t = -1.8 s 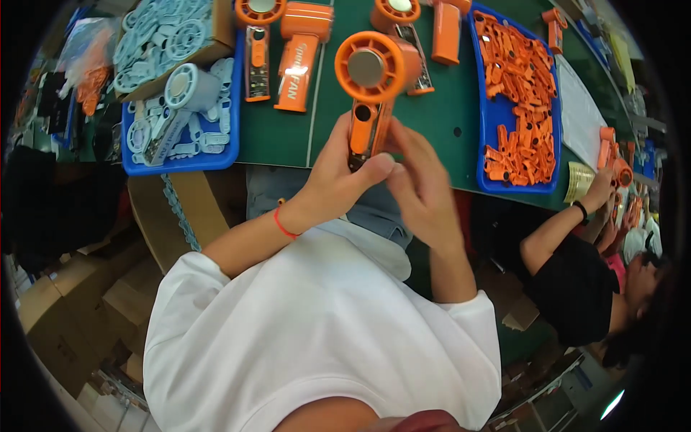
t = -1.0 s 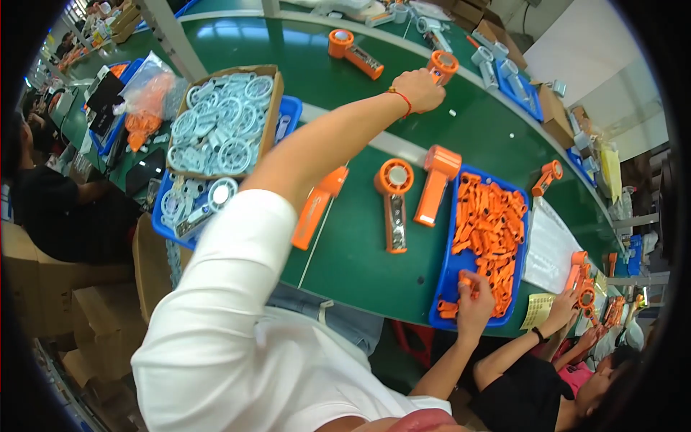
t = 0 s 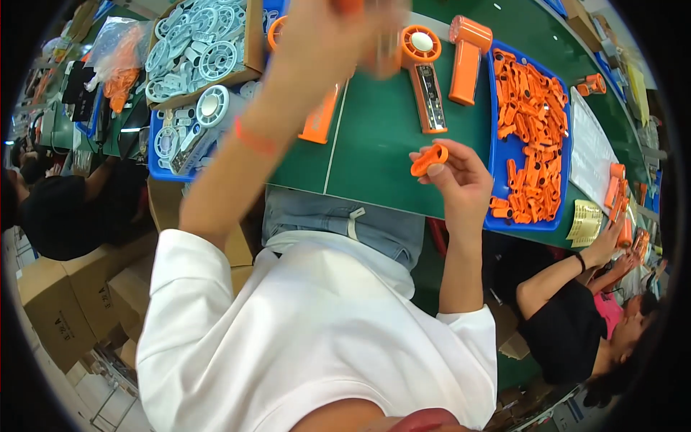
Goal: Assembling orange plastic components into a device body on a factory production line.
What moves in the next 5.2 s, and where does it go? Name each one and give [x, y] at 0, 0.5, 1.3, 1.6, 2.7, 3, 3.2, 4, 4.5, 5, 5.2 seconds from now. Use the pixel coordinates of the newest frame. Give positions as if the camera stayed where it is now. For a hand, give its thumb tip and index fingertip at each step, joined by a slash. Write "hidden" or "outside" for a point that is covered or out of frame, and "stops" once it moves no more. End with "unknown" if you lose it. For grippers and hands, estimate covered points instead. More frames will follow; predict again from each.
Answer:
orange handheld fan: [367, 22] [385, 146] [390, 151] [391, 148] [409, 161] [409, 160] [411, 158] [355, 157] [376, 163] [370, 162] [369, 162]
small orange switch cover: [429, 160] [398, 168] [394, 173] [399, 169] [409, 183] [409, 183] [408, 179] hidden hidden hidden hidden
left hand: outside [396, 198]/[374, 128] [390, 202]/[379, 144] [396, 196]/[377, 135] [402, 202]/[401, 159] [399, 205]/[403, 157] [397, 207]/[402, 160] [386, 220]/[397, 208] [384, 180]/[387, 153] [387, 178]/[385, 152] [388, 177]/[388, 150]
right hand: [423, 165]/[427, 139] [395, 177]/[401, 159] [390, 174]/[399, 173] [395, 173]/[404, 171] [420, 179]/[414, 139] [412, 194]/[413, 138] [407, 184]/[416, 139] [380, 175]/[384, 133] [392, 182]/[403, 153] stops

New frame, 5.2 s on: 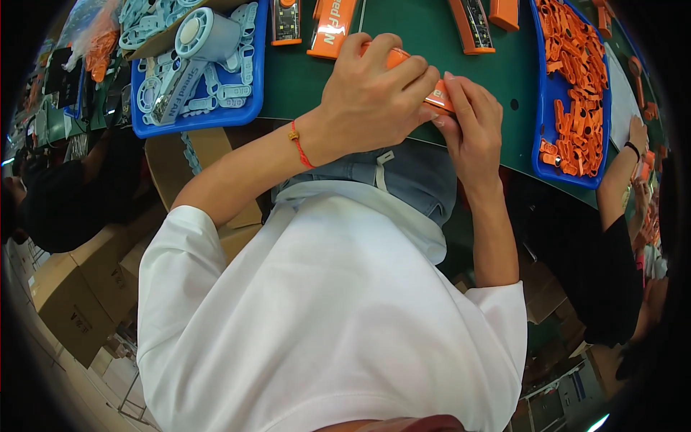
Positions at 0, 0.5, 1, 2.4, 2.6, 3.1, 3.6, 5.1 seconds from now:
orange handheld fan: [412, 76] [445, 64] [432, 72] [438, 61] [434, 57] [441, 49] [431, 42] [457, 61]
small orange switch cover: hidden [463, 94] [433, 108] [437, 90] [433, 89] [438, 79] [431, 70] [435, 78]
left hand: [428, 106]/[429, 72] [424, 139]/[387, 50] [427, 143]/[419, 72] [430, 112]/[412, 39] [428, 106]/[407, 34] [435, 97]/[415, 39] [433, 91]/[411, 40] [457, 92]/[415, 78]
right hand: [432, 113]/[445, 77] [443, 111]/[450, 72] [445, 116]/[435, 80] [423, 86]/[448, 74] [442, 80]/[441, 70] [464, 60]/[441, 46] [453, 57]/[445, 37] [466, 92]/[466, 54]

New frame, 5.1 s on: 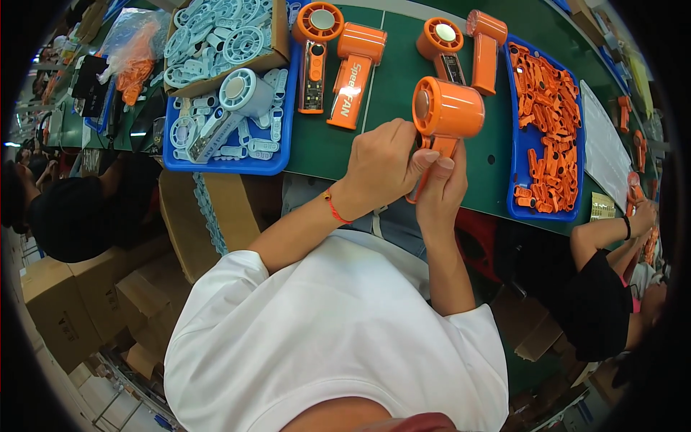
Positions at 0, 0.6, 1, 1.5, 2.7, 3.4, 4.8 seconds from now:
orange handheld fan: [443, 130] [429, 124] [440, 122] [433, 121] [444, 117] [422, 121] [412, 130]
small orange switch cover: [425, 145] [411, 145] [417, 142] hidden [425, 141] hidden [411, 154]
left hand: [442, 156]/[410, 145] [424, 146]/[402, 139] [433, 146]/[407, 138] [433, 146]/[404, 137] [443, 171]/[407, 145] [430, 156]/[397, 141] [399, 158]/[400, 118]
right hand: [449, 156]/[451, 121] [440, 155]/[431, 117] [447, 155]/[439, 119] [439, 149]/[442, 118] [460, 145]/[443, 116] [434, 153]/[432, 116] [414, 173]/[406, 130]

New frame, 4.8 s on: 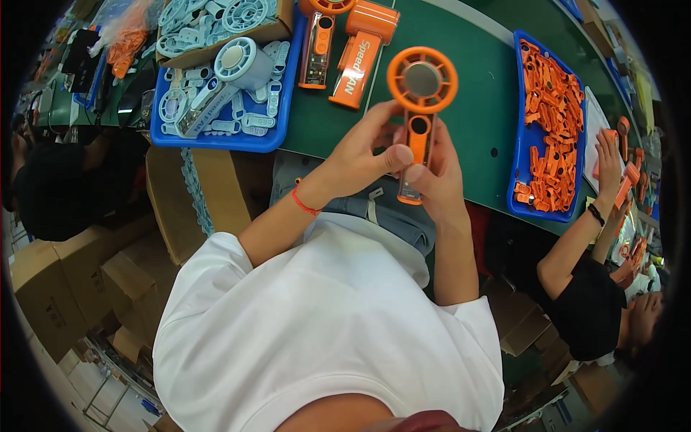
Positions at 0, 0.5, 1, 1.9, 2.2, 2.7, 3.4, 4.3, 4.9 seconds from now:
orange handheld fan: [420, 113] [419, 135] [418, 131] [422, 136] [425, 135] [432, 139] [464, 125] [439, 131] [446, 119]
small orange switch cover: [418, 138] hidden hidden hidden hidden hidden [472, 150] [424, 159] hidden
left hand: [406, 141]/[406, 101] [412, 168]/[435, 132] [422, 155]/[428, 126] [410, 146]/[427, 126] [422, 142]/[438, 124] [423, 135]/[424, 123] [439, 151]/[431, 109] [418, 166]/[430, 139] [430, 151]/[419, 130]
right hand: [420, 159]/[412, 113] [435, 170]/[437, 131] [430, 159]/[444, 131] [429, 165]/[442, 131] [430, 166]/[448, 131] [424, 162]/[445, 133] [502, 149]/[437, 125] [465, 162]/[439, 135] [452, 157]/[446, 124]

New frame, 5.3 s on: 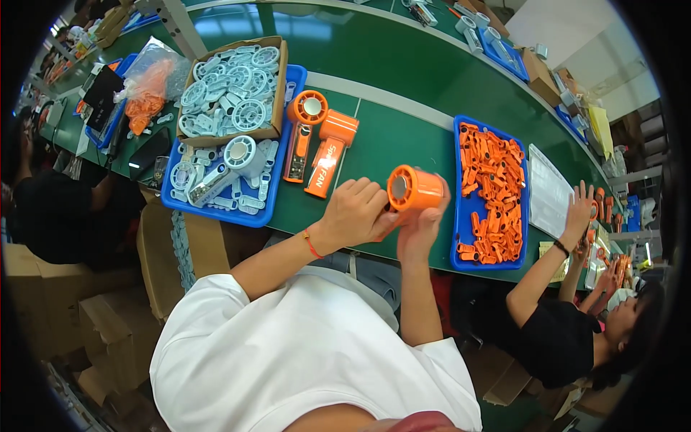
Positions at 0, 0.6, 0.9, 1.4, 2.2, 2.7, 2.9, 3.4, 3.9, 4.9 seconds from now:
orange handheld fan: [411, 199] [407, 205] [411, 202] [399, 202] [404, 204] [394, 209] [397, 208] [400, 212] [404, 219] [392, 217]
small orange switch cover: hidden hidden hidden [386, 213] [380, 220] [376, 224] [382, 217] hidden hidden [377, 228]
left hand: [400, 215]/[377, 206] [408, 223]/[382, 215] [406, 215]/[386, 209] [409, 218]/[377, 210] [399, 214]/[390, 202] [379, 199]/[376, 193] [394, 223]/[376, 211] [399, 233]/[379, 217] [401, 234]/[378, 228] [395, 235]/[369, 230]
right hand: [439, 214]/[436, 173] [448, 185]/[431, 172] [449, 180]/[433, 168] [438, 173]/[424, 164] [450, 177]/[430, 166] [441, 180]/[420, 167] [440, 181]/[422, 171] [443, 185]/[422, 175] [451, 196]/[434, 182] [435, 191]/[419, 183]

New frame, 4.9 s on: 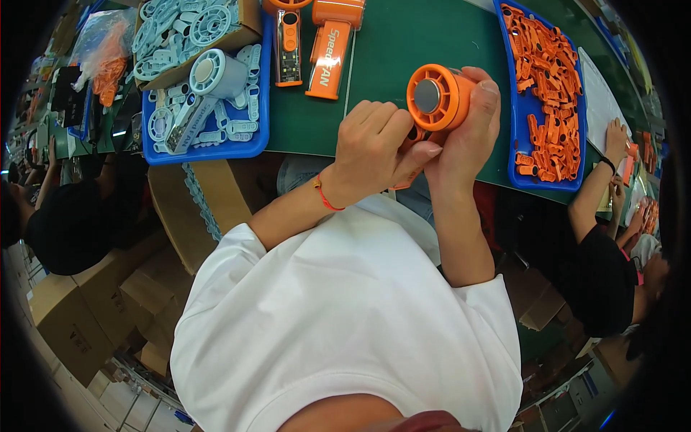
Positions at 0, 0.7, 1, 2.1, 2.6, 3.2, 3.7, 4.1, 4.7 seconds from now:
orange handheld fan: [433, 118] [430, 114] [432, 115] [455, 107] [446, 108] [477, 101] [465, 101] [469, 120] [465, 105]
small orange switch cover: [413, 135] [412, 135] [412, 135] [428, 124] hidden hidden hidden hidden hidden
left hand: [439, 143]/[402, 138] [420, 123]/[395, 128] [432, 135]/[401, 134] [451, 132]/[418, 120] [443, 123]/[406, 122] [481, 137]/[446, 104] [461, 116]/[429, 113] [466, 137]/[433, 135] [468, 136]/[424, 124]
right hand: [490, 83]/[463, 72] [482, 74]/[453, 62] [484, 70]/[454, 60] [515, 79]/[485, 62] [504, 71]/[474, 57] [540, 81]/[513, 60] [530, 76]/[498, 58] [526, 96]/[499, 81] [527, 81]/[494, 63]

